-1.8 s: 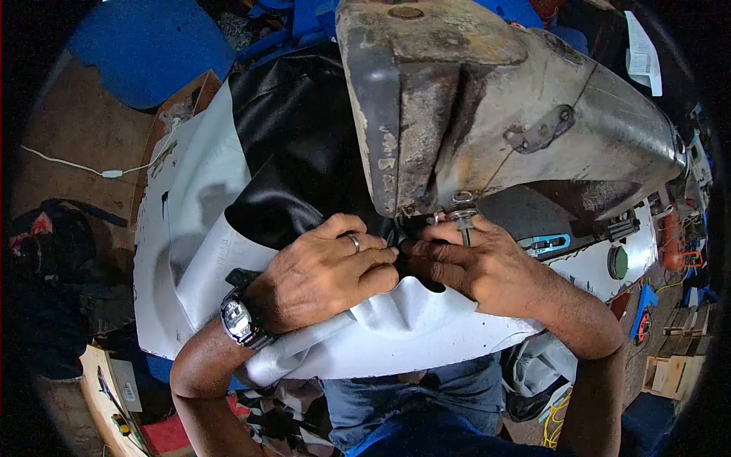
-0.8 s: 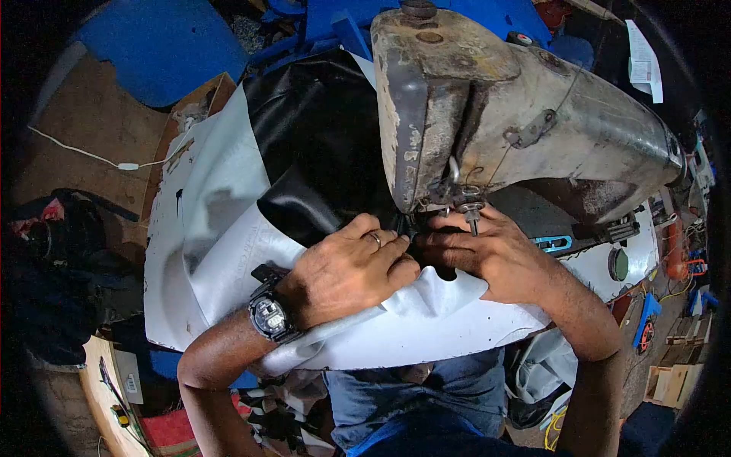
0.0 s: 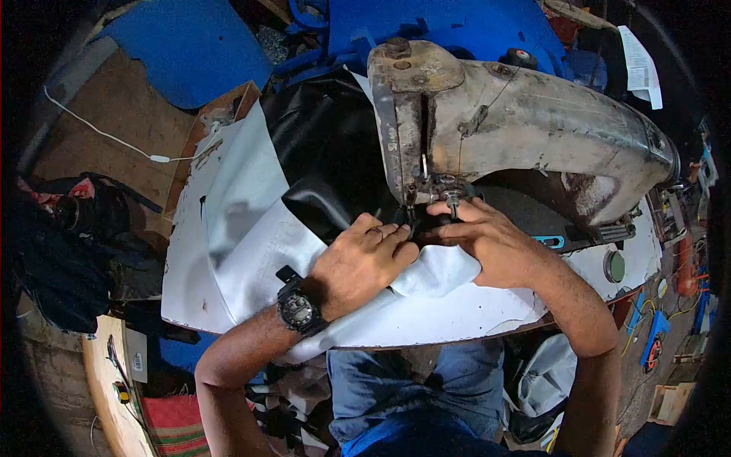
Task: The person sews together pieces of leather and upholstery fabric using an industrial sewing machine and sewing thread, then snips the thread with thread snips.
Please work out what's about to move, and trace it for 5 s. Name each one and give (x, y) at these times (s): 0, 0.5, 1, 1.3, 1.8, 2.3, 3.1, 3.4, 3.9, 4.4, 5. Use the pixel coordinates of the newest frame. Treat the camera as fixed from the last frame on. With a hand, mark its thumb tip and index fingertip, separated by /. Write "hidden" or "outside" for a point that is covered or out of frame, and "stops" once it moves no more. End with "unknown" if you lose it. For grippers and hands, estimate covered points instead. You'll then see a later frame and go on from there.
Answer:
black leather cover with white backing: (326, 194) (328, 199) (330, 206) (331, 208) (321, 215) (329, 248) (320, 290) (321, 300) (357, 294) (328, 298) (318, 305)
left hand: (397, 260)/(398, 250) (403, 257)/(404, 247) (411, 263)/(412, 255) (411, 263)/(414, 254) (415, 261)/(415, 252) (299, 275)/(277, 246) (406, 273)/(414, 246) (408, 334)/(417, 295) (402, 347)/(416, 331) (401, 349)/(414, 338) (400, 351)/(408, 337)
right hand: (458, 269)/(432, 241) (461, 267)/(437, 238) (472, 257)/(446, 237) (471, 253)/(444, 234) (467, 232)/(446, 206) (411, 366)/(423, 311) (459, 370)/(458, 358) (484, 391)/(479, 379) (610, 303)/(627, 277) (578, 339)/(595, 298) (406, 341)/(415, 279)

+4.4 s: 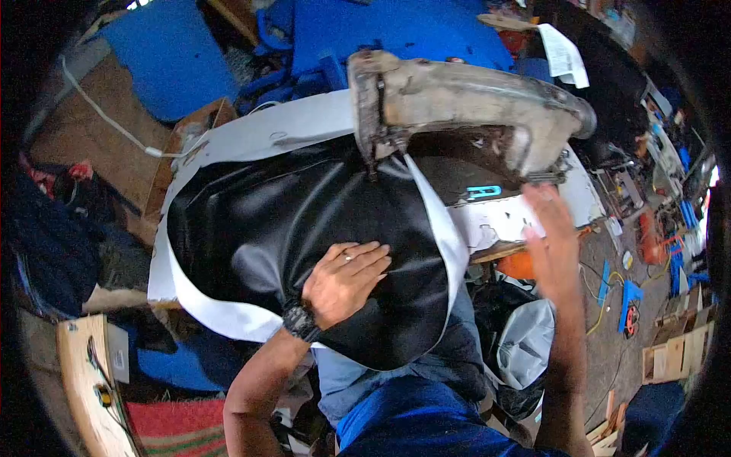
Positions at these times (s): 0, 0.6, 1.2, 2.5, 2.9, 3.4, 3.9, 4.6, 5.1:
black leather cover with white backing: (314, 234) (305, 244) (309, 223) (309, 205) (306, 193) (304, 175) (302, 220) (304, 217) (308, 222)
left hand: (377, 277)/(386, 261) (377, 279)/(382, 261) (366, 267)/(375, 244) (361, 239)/(374, 223) (359, 221)/(368, 208) (357, 202)/(365, 188) (362, 297)/(375, 252) (374, 266)/(375, 247) (372, 287)/(386, 267)
right hand: (520, 235)/(525, 204) (380, 263)/(381, 219) (419, 271)/(405, 248) (414, 236)/(403, 217) (408, 218)/(400, 203) (404, 203)/(392, 184) (417, 300)/(419, 279) (436, 259)/(430, 244) (374, 241)/(375, 198)

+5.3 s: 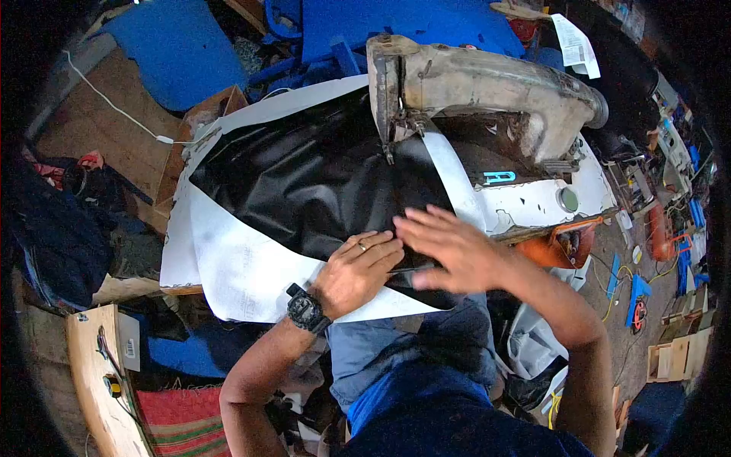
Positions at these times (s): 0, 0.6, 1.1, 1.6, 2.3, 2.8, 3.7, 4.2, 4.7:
black leather cover with white backing: (320, 211) (324, 202) (329, 194) (321, 189) (313, 177) (311, 167) (282, 165) (317, 190) (316, 176)
left hand: (385, 273)/(399, 254) (382, 272)/(392, 255) (382, 264)/(388, 248) (381, 244)/(387, 228) (381, 214)/(387, 197) (377, 197)/(382, 181) (381, 204)/(369, 166) (343, 268)/(359, 253) (335, 242)/(351, 216)
right hand: (414, 280)/(405, 226) (450, 256)/(424, 234) (448, 260)/(424, 232) (442, 242)/(421, 216) (436, 214)/(417, 192) (433, 197)/(414, 176) (425, 222)/(419, 188) (433, 269)/(439, 260) (427, 229)/(412, 208)

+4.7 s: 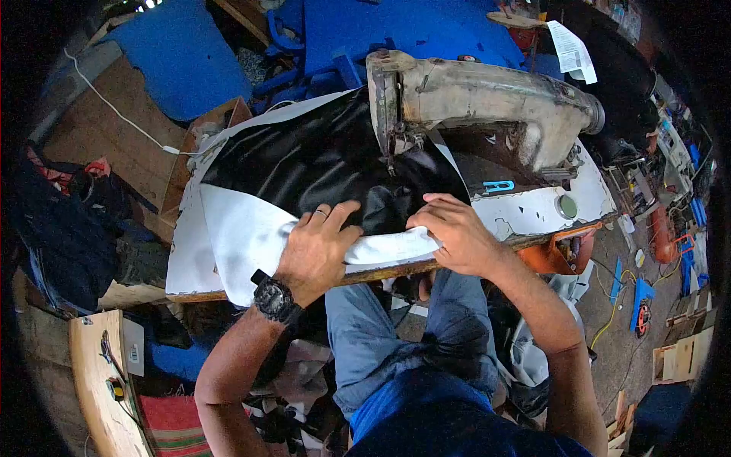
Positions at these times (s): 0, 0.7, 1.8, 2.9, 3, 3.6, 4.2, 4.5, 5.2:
black leather cover with white backing: (320, 189) (315, 153) (321, 165) (320, 167) (320, 167) (317, 161) (323, 152) stops
left hand: (338, 252)/(353, 227) (362, 201)/(367, 183) (379, 221)/(385, 209) (371, 220)/(387, 205) (372, 219)/(387, 204) (375, 203)/(387, 189) (377, 197)/(388, 190) (377, 200)/(388, 194) (377, 194)/(385, 187)
right hand: (427, 239)/(412, 219) (407, 202)/(400, 183) (425, 223)/(397, 197) (431, 221)/(405, 203) (431, 220)/(406, 203) (427, 205)/(404, 188) (426, 213)/(411, 196) (424, 207)/(410, 196) (424, 203)/(409, 189)

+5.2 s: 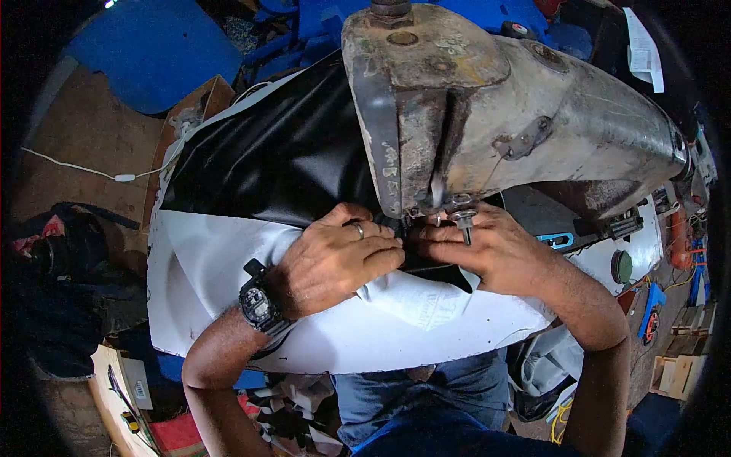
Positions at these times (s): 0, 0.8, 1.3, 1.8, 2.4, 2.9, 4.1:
black leather cover with white backing: (291, 200) (291, 205) (286, 208) (287, 217) (287, 233) (284, 236) (300, 317)
left hand: (381, 267)/(395, 255) (383, 273)/(395, 258) (389, 263)/(402, 249) (392, 278)/(403, 262) (399, 286)/(410, 266) (400, 282)/(413, 258) (310, 364)/(274, 325)
right hand: (452, 275)/(432, 253) (452, 282)/(435, 258) (459, 274)/(437, 249) (461, 279)/(452, 259) (468, 273)/(450, 251) (474, 260)/(449, 241) (523, 352)/(525, 344)

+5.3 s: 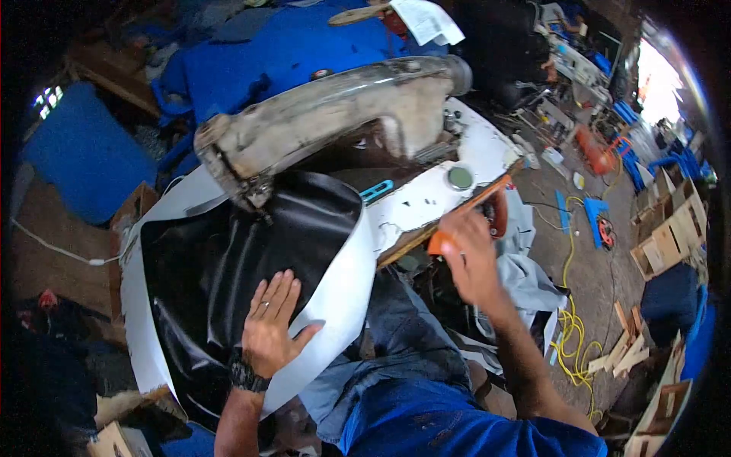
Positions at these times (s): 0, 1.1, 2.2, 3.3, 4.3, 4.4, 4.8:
black leather cover with white backing: (246, 280) (229, 302) (224, 279) (216, 276) (206, 256) (204, 253) (199, 256)
left hand: (312, 319)/(296, 283) (285, 307)/(280, 310) (289, 310)/(290, 289) (282, 286)/(281, 266) (267, 256)/(268, 238) (265, 252)/(267, 236) (263, 260)/(258, 229)
right hand: (444, 249)/(444, 230) (297, 292)/(287, 262) (337, 292)/(314, 278) (321, 261)/(306, 255) (296, 236)/(290, 226) (294, 233)/(288, 223) (296, 253)/(277, 229)

